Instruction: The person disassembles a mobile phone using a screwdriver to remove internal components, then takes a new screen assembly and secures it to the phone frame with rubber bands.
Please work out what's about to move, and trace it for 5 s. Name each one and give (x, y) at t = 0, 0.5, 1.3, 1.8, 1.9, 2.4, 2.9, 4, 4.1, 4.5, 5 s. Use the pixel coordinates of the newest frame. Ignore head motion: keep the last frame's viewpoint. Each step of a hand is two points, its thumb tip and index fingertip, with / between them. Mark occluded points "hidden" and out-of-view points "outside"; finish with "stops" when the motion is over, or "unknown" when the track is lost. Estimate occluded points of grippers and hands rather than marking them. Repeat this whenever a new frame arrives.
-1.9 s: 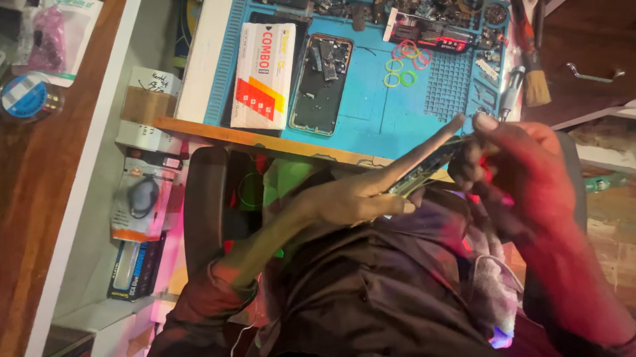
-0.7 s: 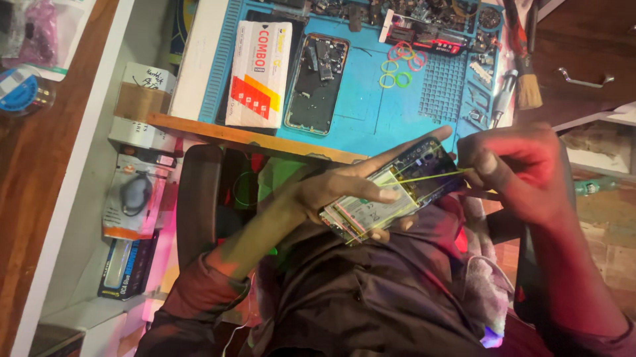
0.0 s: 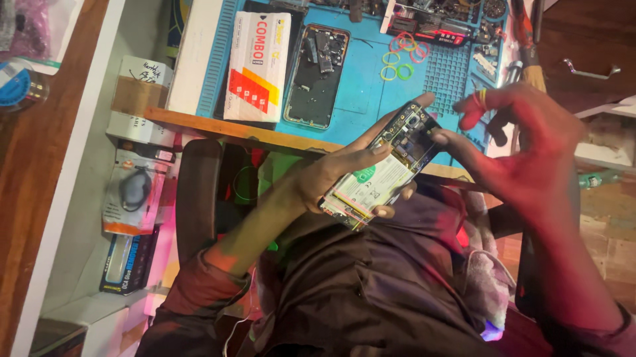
opened phone with exposed battery: (382, 166) (383, 176) (382, 179) (384, 175) (385, 175) (382, 174) (359, 130) (354, 125) (356, 127) (340, 125) (335, 122)
left hand: (385, 151)/(420, 106) (394, 173)/(425, 114) (395, 188)/(427, 124) (397, 173)/(423, 115) (398, 173)/(425, 117) (400, 172)/(422, 116) (347, 108)/(357, 64) (365, 126)/(327, 55) (366, 128)/(325, 56) (332, 114)/(295, 56) (345, 122)/(303, 50)
right hand: (445, 133)/(474, 116) (438, 138)/(442, 126) (442, 140)/(455, 140) (429, 163)/(447, 130) (428, 154)/(449, 131) (427, 144)/(442, 130) (390, 170)/(400, 155) (369, 204)/(388, 192) (361, 211)/(381, 197) (355, 218)/(388, 221) (375, 157)/(388, 145)

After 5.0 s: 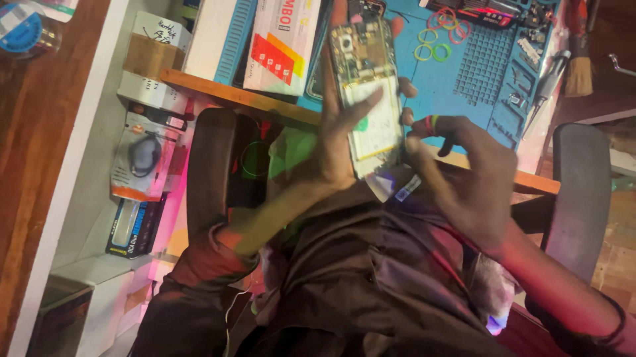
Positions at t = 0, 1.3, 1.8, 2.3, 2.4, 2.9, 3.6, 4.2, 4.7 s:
opened phone with exposed battery: (369, 98) (369, 119) (361, 113) (351, 99) (355, 102) (383, 118) (352, 115) (338, 114) (334, 108)
yellow-green rubber band: hidden (375, 119) (361, 113) (387, 93) (386, 101) hidden hidden (376, 161) (367, 171)
left hand: (382, 99)/(342, 13) (398, 133)/(347, 71) (392, 127)/(335, 69) (380, 116)/(314, 49) (380, 112)/(314, 46) (397, 145)/(373, 41) (333, 89)/(323, 51) (339, 88)/(309, 59) (316, 75)/(295, 57)
right hand: (408, 140)/(423, 129) (398, 153)/(413, 139) (398, 151)/(410, 136) (422, 135)/(431, 122) (416, 142)/(421, 132) (491, 113)/(474, 137) (380, 175)/(390, 162) (388, 170)/(396, 162) (381, 189)/(394, 183)

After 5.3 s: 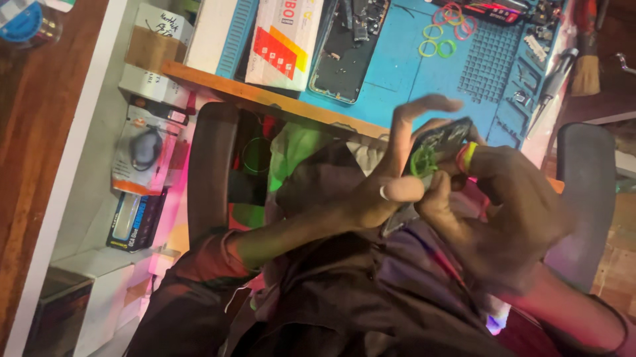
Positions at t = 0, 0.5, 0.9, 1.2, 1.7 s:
opened phone with exposed battery: (425, 164) (398, 160) (373, 129) (368, 120) (365, 117)
yellow-green rubber band: (424, 161) (493, 42) hidden hidden hidden
left hand: (420, 185)/(442, 113) (393, 95)/(423, 91) (364, 61)/(396, 61) (352, 49)/(390, 50) (359, 58)/(385, 46)
right hand: (439, 169)/(462, 161) (497, 44)/(502, 43) (487, 26)/(485, 23) (452, 30)/(456, 24) (448, 25)/(438, 13)

